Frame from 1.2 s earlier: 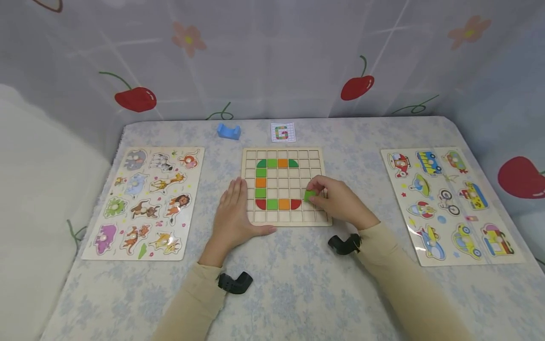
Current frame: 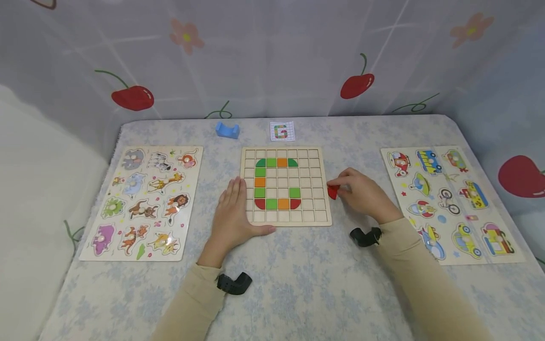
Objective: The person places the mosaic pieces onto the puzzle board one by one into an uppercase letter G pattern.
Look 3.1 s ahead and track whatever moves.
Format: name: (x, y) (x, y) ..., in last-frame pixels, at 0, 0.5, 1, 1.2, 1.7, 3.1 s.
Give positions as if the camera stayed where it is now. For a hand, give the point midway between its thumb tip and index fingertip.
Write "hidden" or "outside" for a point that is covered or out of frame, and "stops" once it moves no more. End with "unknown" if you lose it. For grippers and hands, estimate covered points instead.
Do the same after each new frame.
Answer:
red quarter-circle mosaic tile: (335, 187) (339, 187) (324, 181) (306, 180) (292, 181) (293, 182)
right hand: (335, 187) (339, 189) (325, 182) (309, 181) (295, 184) (342, 196)

